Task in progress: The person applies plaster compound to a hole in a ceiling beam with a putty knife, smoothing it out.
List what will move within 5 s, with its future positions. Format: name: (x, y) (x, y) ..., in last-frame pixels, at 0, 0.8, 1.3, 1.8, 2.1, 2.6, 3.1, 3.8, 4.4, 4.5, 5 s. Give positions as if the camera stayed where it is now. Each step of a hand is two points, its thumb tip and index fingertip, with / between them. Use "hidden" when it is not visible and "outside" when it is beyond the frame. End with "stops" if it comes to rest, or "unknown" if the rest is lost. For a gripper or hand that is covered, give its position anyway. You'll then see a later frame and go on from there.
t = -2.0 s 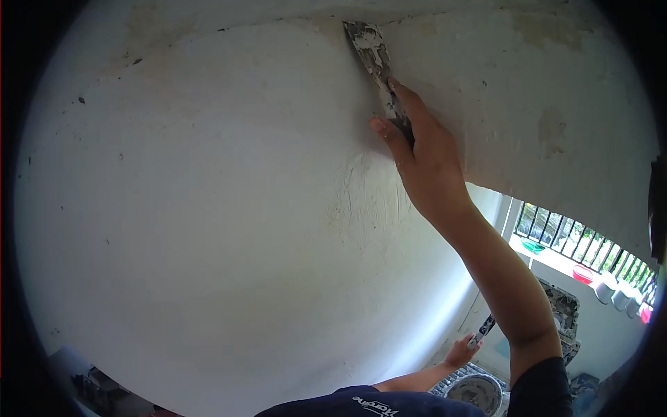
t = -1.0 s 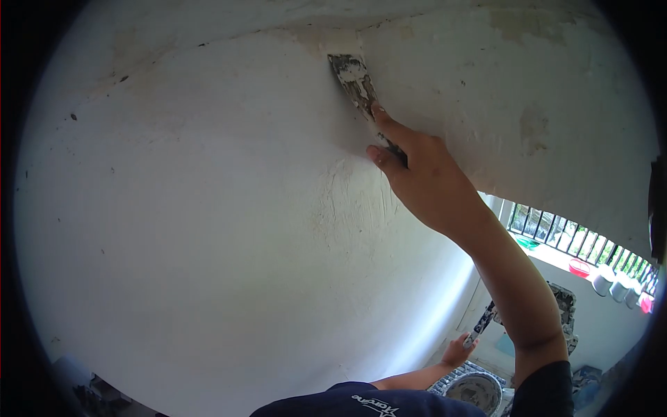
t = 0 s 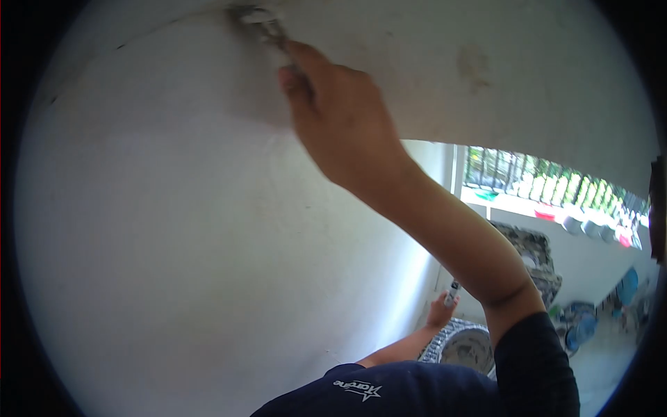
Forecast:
plaster-coated putty knife: (277, 40) (285, 88) (295, 39) (287, 46) (314, 91) (299, 30) (291, 36) (290, 46) (291, 43) (281, 45) (254, 57)
right hand: (290, 78)/(299, 52) (306, 137)/(305, 105) (310, 73)/(316, 57) (300, 87)/(305, 63) (337, 129)/(337, 106) (316, 68)/(320, 45) (311, 75)/(313, 56) (302, 82)/(303, 63) (310, 80)/(315, 64) (299, 87)/(304, 67) (261, 99)/(267, 68)

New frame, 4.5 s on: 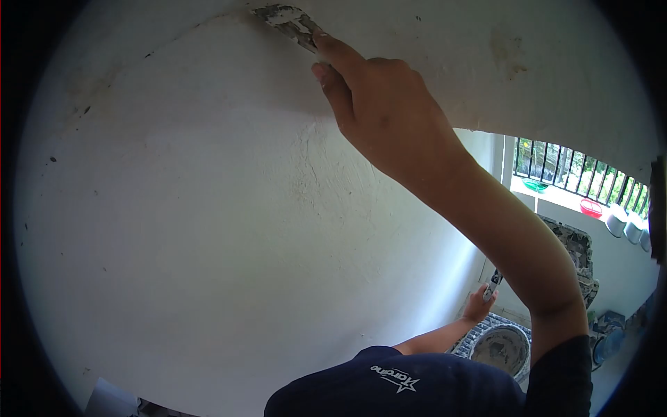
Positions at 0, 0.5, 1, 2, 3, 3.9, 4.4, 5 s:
plaster-coated putty knife: (306, 36) (284, 49) (294, 78) (271, 52) (352, 182) (560, 377) (555, 371) (510, 364)
right hand: (328, 76)/(333, 55) (295, 88)/(299, 58) (307, 121)/(308, 81) (287, 89)/(288, 53) (369, 232)/(366, 180) (554, 379)/(562, 374) (542, 387)/(556, 379) (503, 383)/(524, 364)

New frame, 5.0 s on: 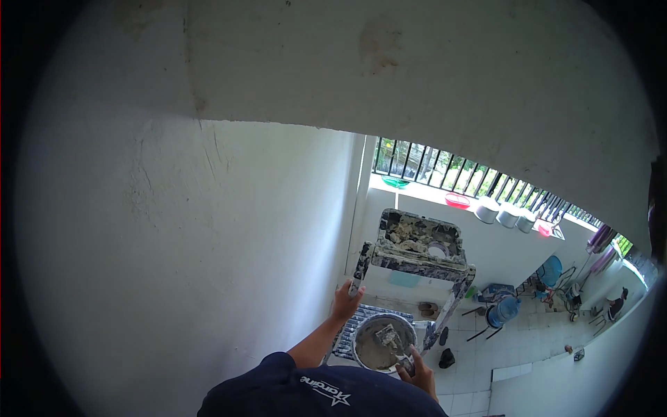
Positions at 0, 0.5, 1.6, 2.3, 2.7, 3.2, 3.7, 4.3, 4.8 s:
plaster-coated putty knife: (398, 350) (406, 358) (531, 286) (579, 222) (571, 217) (546, 206) (535, 202) (491, 184) (413, 159)
right hand: (398, 369)/(414, 348) (405, 375)/(420, 355) (524, 299)/(538, 292) (573, 224)/(585, 217) (564, 221)/(579, 218) (539, 211)/(557, 204) (531, 208)/(552, 201) (492, 194)/(536, 197) (421, 171)/(461, 177)

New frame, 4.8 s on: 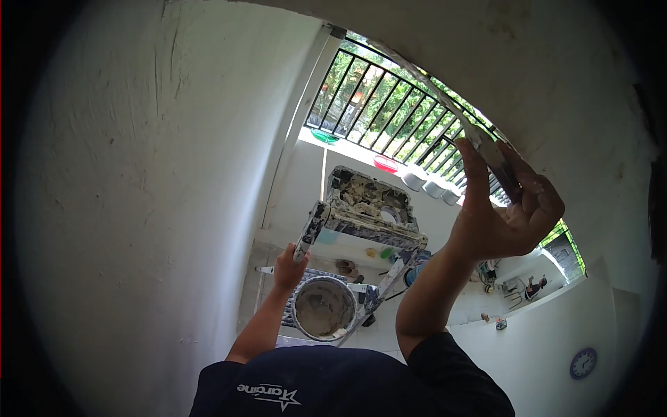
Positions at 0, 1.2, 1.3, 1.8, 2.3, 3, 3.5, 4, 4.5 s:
plaster-coated putty knife: (469, 130) (495, 215) (505, 209) (519, 199) (535, 207) (535, 202) (533, 204) (552, 213) (479, 268)
right hand: (470, 146)/(525, 169) (495, 225)/(492, 207) (511, 218)/(503, 200) (518, 198)/(522, 194) (544, 216)/(535, 199) (550, 207)/(537, 204) (542, 209)/(537, 200) (563, 223)/(560, 211) (470, 273)/(481, 276)

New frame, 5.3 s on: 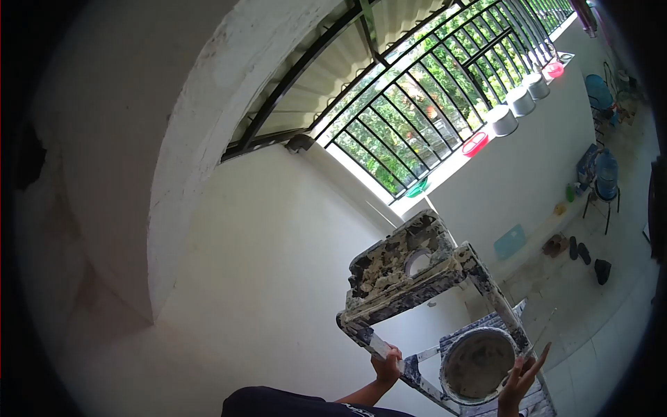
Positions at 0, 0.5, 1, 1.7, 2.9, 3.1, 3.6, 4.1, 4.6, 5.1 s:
plaster-coated putty knife: (529, 349) (498, 382) (484, 383) (300, 264) (218, 211) (213, 215) (205, 239) (216, 211) (232, 178) (235, 167)
left hand: (394, 350)/(394, 354) (395, 349)/(393, 350) (394, 348)/(394, 350) (399, 344)/(389, 334) (404, 357)/(397, 349) (404, 357)/(397, 349) (403, 360)/(396, 352) (401, 358)/(395, 350) stops
right hand: (521, 360)/(548, 344) (486, 401)/(505, 381) (483, 398)/(492, 382) (288, 311)/(291, 268) (206, 242)/(218, 207) (199, 249)/(213, 212) (195, 274)/(202, 246) (204, 246)/(216, 207) (216, 219)/(232, 177) (221, 203)/(238, 159)

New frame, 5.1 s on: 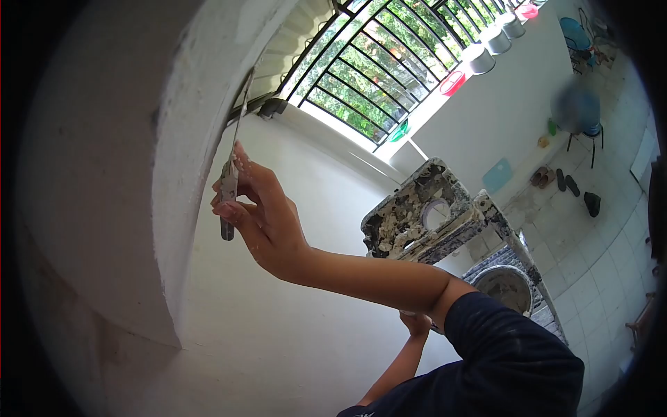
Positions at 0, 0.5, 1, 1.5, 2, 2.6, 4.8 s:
plaster-coated putty knife: (232, 158) (240, 142) (251, 128) outside (529, 233) (625, 323) hidden
right hand: (226, 206)/(235, 147) (231, 185)/(246, 122) (239, 182)/(256, 105) (321, 25)/outside (517, 276)/(537, 235) unknown

